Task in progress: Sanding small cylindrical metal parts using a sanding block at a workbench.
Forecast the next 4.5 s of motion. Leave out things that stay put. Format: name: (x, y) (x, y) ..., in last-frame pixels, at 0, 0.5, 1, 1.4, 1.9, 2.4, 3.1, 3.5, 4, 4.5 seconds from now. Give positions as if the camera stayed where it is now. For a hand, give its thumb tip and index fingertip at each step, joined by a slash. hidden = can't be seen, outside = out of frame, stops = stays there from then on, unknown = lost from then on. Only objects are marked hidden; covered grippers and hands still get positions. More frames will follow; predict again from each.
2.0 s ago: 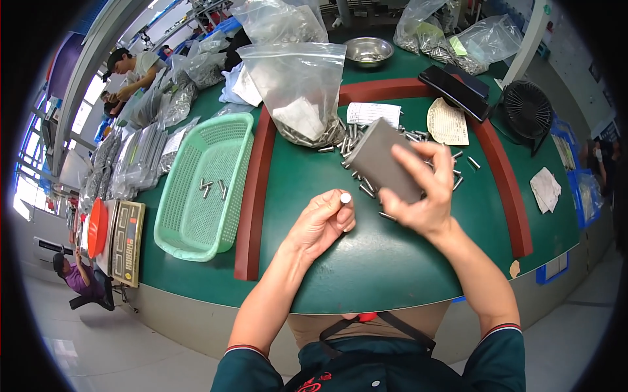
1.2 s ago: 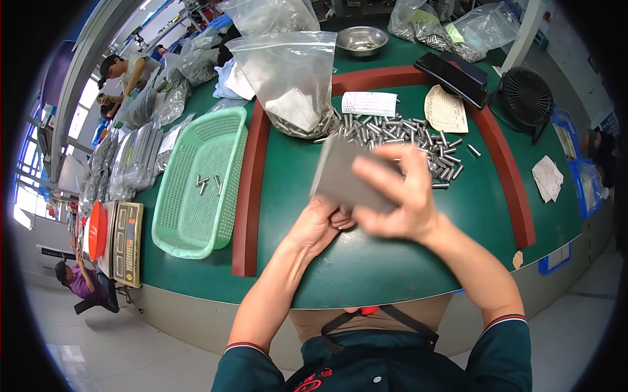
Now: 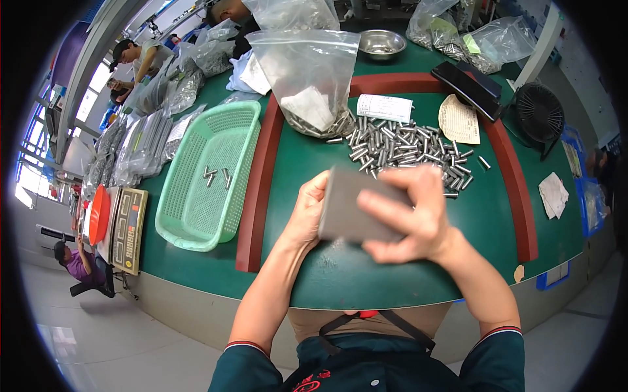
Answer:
gray sanding block: (365, 208) (390, 183) (389, 173) (408, 158) (373, 199) (399, 164) (410, 159) (361, 217) (406, 156) (401, 159)
small steel cylindrical pin: (346, 190) (342, 189) (343, 194) (342, 193) (341, 191) (339, 190) (315, 187) (332, 193) (351, 201) (328, 183)
left hand: (340, 185)/(347, 185) (335, 183)/(344, 184) (330, 190)/(340, 191) (332, 191)/(338, 185) (335, 192)/(337, 186) (333, 194)/(334, 185) (309, 194)/(311, 184) (326, 192)/(334, 181) (338, 203)/(344, 195) (319, 188)/(319, 177)
right hand: (375, 230)/(371, 187) (389, 221)/(385, 178) (393, 208)/(388, 163) (395, 200)/(395, 153) (381, 219)/(378, 177) (395, 191)/(403, 150) (399, 184)/(409, 147) (364, 241)/(361, 198) (386, 193)/(395, 152) (397, 187)/(407, 146)

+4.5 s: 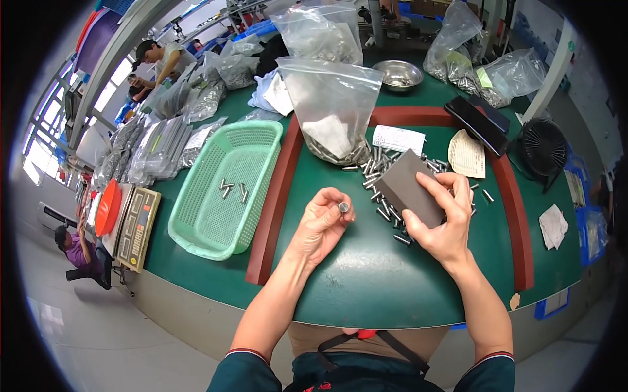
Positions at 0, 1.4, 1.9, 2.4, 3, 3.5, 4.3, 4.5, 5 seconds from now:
gray sanding block: (412, 190) (378, 238) (387, 224) (429, 179) (373, 229) (408, 194) (416, 189) (418, 186) (423, 183)
small steel cylindrical pin: (343, 208) hidden hidden (366, 224) (364, 224) (362, 225) (352, 216) (340, 208) (352, 209)
left hand: (335, 212)/(335, 201) (364, 214)/(379, 220) (366, 216)/(375, 227) (360, 215)/(366, 231) (356, 214)/(368, 219) (355, 218)/(362, 230) (346, 217)/(346, 210) (331, 210)/(339, 208) (348, 215)/(346, 206)
right hand: (406, 216)/(419, 178) (383, 251)/(389, 213) (387, 250)/(389, 212) (413, 202)/(427, 166) (377, 259)/(379, 221) (403, 219)/(409, 183) (406, 210)/(416, 176) (409, 210)/(423, 174) (414, 206)/(428, 172)

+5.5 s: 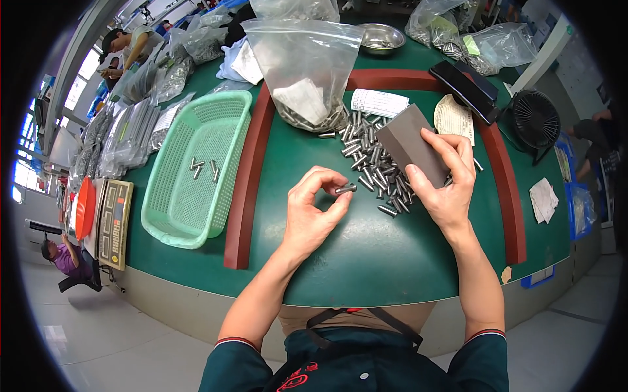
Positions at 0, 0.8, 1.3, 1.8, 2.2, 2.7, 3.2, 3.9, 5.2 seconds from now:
gray sanding block: (409, 150) (406, 148) (414, 148) (417, 149) (416, 148) (401, 157) (376, 169) (425, 143) hidden
small steel cylindrical pin: (344, 189) (312, 184) (323, 170) (331, 170) (333, 171) (340, 172) (342, 174) (346, 177) (344, 186)
left hand: (345, 195)/(341, 184) (316, 183)/(315, 177) (328, 176)/(333, 151) (318, 169)/(334, 150) (320, 169)/(336, 152) (335, 183)/(343, 155) (347, 195)/(355, 173) (336, 187)/(351, 159) (340, 193)/(312, 135)

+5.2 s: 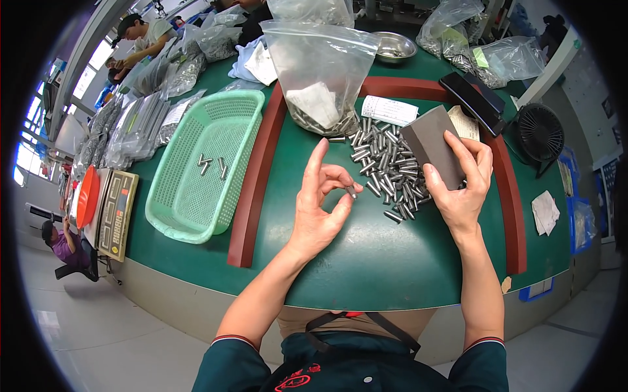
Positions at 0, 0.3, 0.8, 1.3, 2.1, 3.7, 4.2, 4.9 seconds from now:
gray sanding block: hidden (437, 150) (433, 151) (430, 153) (422, 162) (414, 153) (432, 147) (433, 142)
small steel cylindrical pin: (351, 191) (351, 178) (337, 171) (320, 173) (312, 167) (207, 186) stops
left hand: (347, 198)/(323, 139) (346, 188)/(316, 143) (335, 180)/(333, 170) (318, 175)/(317, 167) (289, 176)/(283, 165) (130, 341)/(129, 306) (133, 321)/(134, 289) (202, 303)/(218, 259)

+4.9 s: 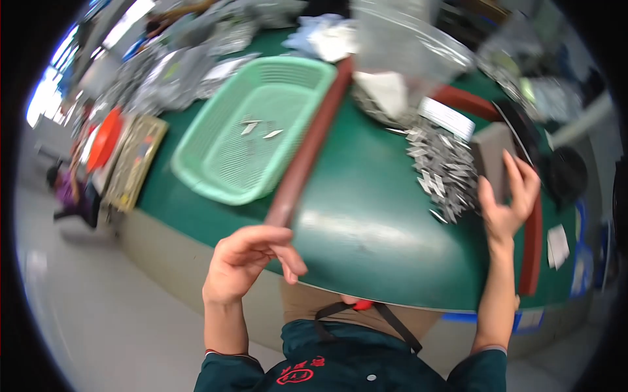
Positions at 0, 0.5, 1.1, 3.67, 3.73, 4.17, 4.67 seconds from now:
gray sanding block: (494, 162) (509, 167) (506, 165) stops
small steel cylindrical pin: hidden (436, 192) (426, 192) (420, 177) (422, 176) (431, 171) (414, 167)
left hand: (250, 270)/(281, 222) (415, 187)/(421, 179) (406, 191)/(406, 184) (406, 170)/(409, 159) (408, 171)/(410, 154) (411, 178)/(416, 136) (405, 163)/(398, 137)
right hand: (482, 181)/(503, 153) (494, 177)/(519, 159) (491, 179)/(516, 159) (490, 185)/(513, 160) stops

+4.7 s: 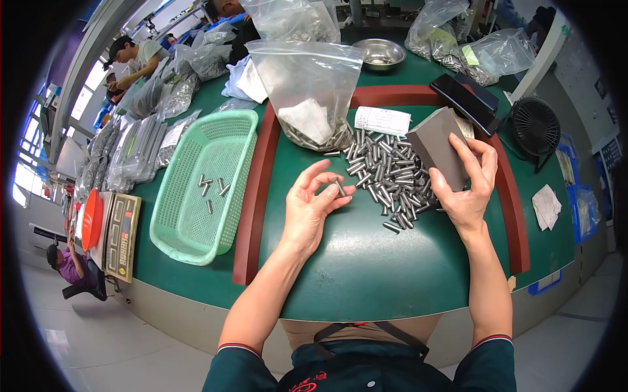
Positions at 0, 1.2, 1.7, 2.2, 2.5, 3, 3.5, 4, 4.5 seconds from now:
gray sanding block: (441, 151) (440, 151) (439, 151) (439, 151) (434, 153) (389, 199) (378, 219) (426, 167) (375, 228)
small steel cylindrical pin: (339, 188) (344, 187) (348, 190) (346, 190) (351, 191) (353, 195) (355, 199) (358, 203) hidden
left hand: (335, 185)/(325, 161) (342, 192)/(341, 185) (345, 194)/(345, 186) (345, 193)/(344, 184) (346, 195)/(350, 186) (350, 206)/(355, 195) stops
right hand: (429, 175)/(449, 139) (428, 175)/(447, 138) (429, 175)/(448, 138) (429, 175)/(447, 138) (423, 180)/(440, 142) (391, 222)/(395, 179) (386, 245)/(380, 204) (414, 198)/(421, 157) (388, 244)/(381, 204)

